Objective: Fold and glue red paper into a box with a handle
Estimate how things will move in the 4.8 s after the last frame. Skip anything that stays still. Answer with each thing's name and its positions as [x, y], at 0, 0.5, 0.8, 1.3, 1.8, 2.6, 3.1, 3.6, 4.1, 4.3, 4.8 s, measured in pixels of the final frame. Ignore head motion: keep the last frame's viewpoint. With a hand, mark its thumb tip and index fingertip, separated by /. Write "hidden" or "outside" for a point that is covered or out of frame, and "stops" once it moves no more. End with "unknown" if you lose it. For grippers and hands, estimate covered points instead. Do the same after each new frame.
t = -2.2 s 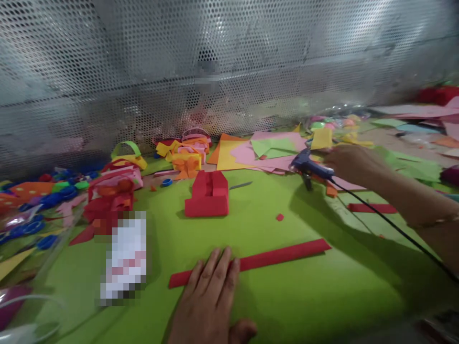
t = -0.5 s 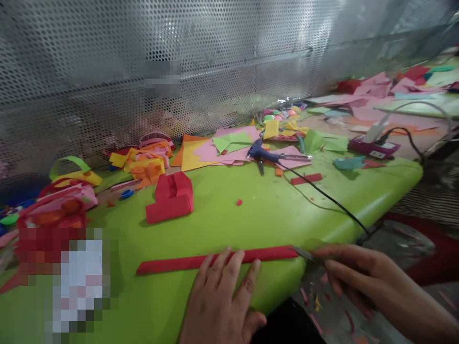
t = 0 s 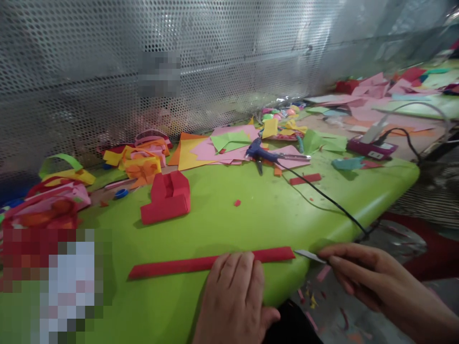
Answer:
long red paper strip: [215, 263] [214, 262] [214, 262] [214, 263] [212, 264] [213, 263] [212, 264] [210, 271] [208, 272] [205, 275] [200, 285]
thin metal cutter blade: [311, 256] [313, 257] [310, 259] [309, 258] [302, 258] [296, 259] [291, 260] [291, 261] [287, 261] [293, 256] [293, 258]
left hand: [283, 317]/[261, 262] [276, 311]/[273, 262] [277, 312]/[274, 263] [279, 313]/[278, 261] [282, 316]/[279, 261] [282, 311]/[281, 259] [287, 316]/[282, 259] [277, 326]/[260, 265] [275, 324]/[265, 266] [278, 325]/[270, 263] [285, 319]/[274, 255]
right hand: [324, 256]/[315, 260] [325, 255]/[315, 261] [322, 257]/[312, 262] [324, 261]/[314, 260] [314, 265]/[304, 262] [311, 267]/[298, 263] [304, 267]/[293, 263] [301, 264]/[303, 267] [301, 262]/[306, 269] [305, 258]/[309, 260] [309, 260]/[303, 259]

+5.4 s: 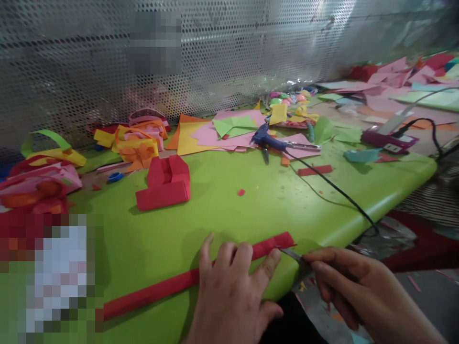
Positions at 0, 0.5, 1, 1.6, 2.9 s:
long red paper strip: [199, 275] [198, 276] [201, 274] [203, 274] [217, 275]
thin metal cutter blade: [293, 255] [294, 256] [283, 255] [267, 268] [251, 282]
left hand: [283, 310]/[278, 250] [283, 311]/[278, 249] [269, 316]/[259, 256] [266, 322]/[255, 265] outside/[227, 279]
right hand: [305, 258]/[300, 262] [305, 260]/[299, 260] [296, 260]/[289, 260] [276, 273]/[270, 275] [259, 295]/[254, 286]

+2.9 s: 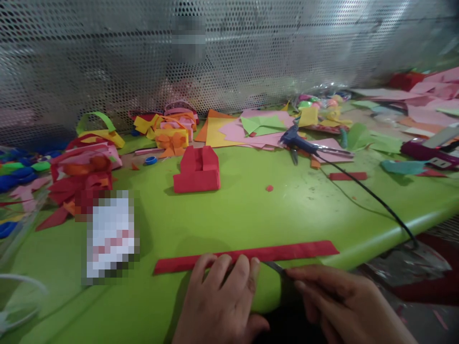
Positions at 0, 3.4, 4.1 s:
long red paper strip: [248, 255] [267, 282] [263, 272]
thin metal cutter blade: [277, 269] [251, 280] [299, 185]
left hand: [281, 332]/[256, 261] [181, 307]/[196, 310] [259, 324]/[228, 257]
right hand: [288, 280]/[279, 274] [270, 259]/[259, 251] [301, 252]/[291, 260]

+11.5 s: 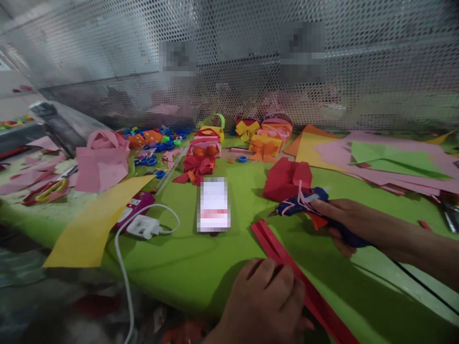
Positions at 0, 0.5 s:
blue hot glue gun: [314, 207] [316, 223]
right hand: [302, 204]/[321, 227] [306, 221]/[332, 243]

